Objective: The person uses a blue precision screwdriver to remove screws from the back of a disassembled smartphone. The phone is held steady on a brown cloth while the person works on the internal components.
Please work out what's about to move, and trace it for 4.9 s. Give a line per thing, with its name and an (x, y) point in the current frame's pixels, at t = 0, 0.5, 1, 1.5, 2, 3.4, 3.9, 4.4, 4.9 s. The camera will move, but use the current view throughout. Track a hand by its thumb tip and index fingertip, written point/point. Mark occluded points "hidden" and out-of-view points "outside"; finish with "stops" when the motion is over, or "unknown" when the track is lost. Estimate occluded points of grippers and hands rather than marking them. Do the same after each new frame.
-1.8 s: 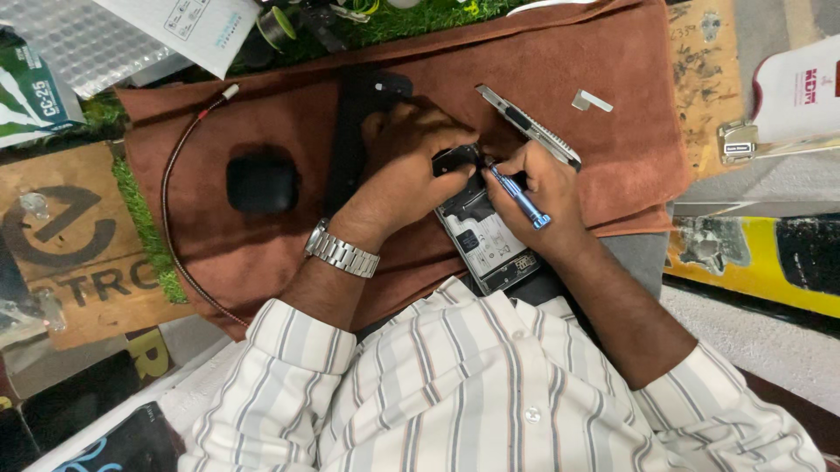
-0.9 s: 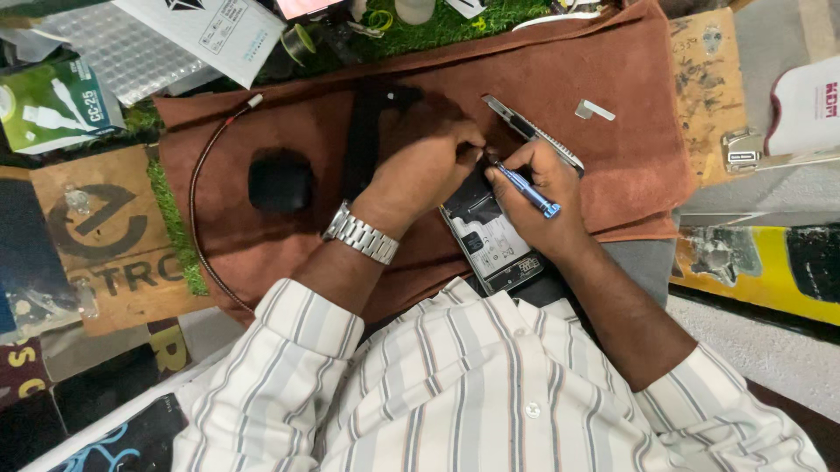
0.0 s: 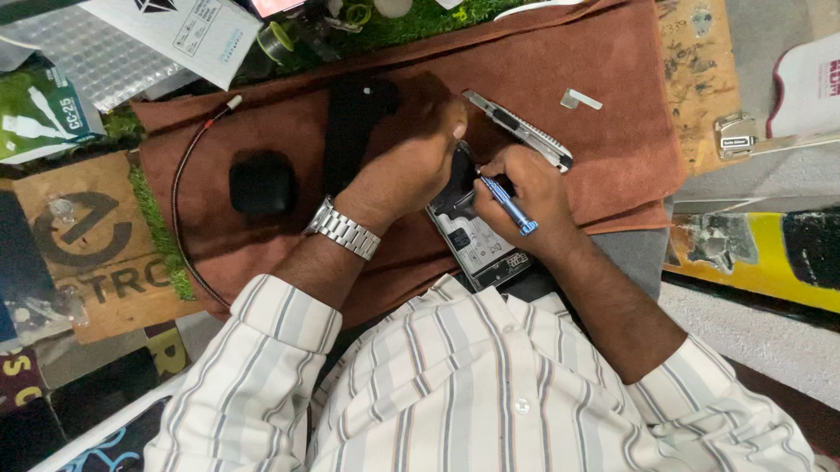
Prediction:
blue precision screwdriver: (507, 205) (512, 202) (528, 196) (528, 191) (524, 195) (594, 186) (583, 190) (544, 221) (537, 231)
disassembled smartphone: (475, 224) (475, 224) (467, 208) (450, 196) (449, 198) (452, 207) (447, 209) (435, 220) (437, 222)
left hand: (453, 140)/(455, 118) (445, 151)/(406, 148) (508, 236)/(475, 145) (487, 228)/(454, 122) (487, 230)/(455, 132) (516, 190)/(496, 187) (508, 185)/(507, 180) (476, 180)/(483, 164) (479, 184)/(484, 169)
right hand: (479, 186)/(491, 174) (484, 182)/(501, 173) (502, 174)/(521, 167) (504, 170)/(517, 160) (501, 169)/(522, 161) (556, 187)/(569, 177) (543, 188)/(560, 176) (513, 211)/(528, 200) (506, 207)/(526, 205)

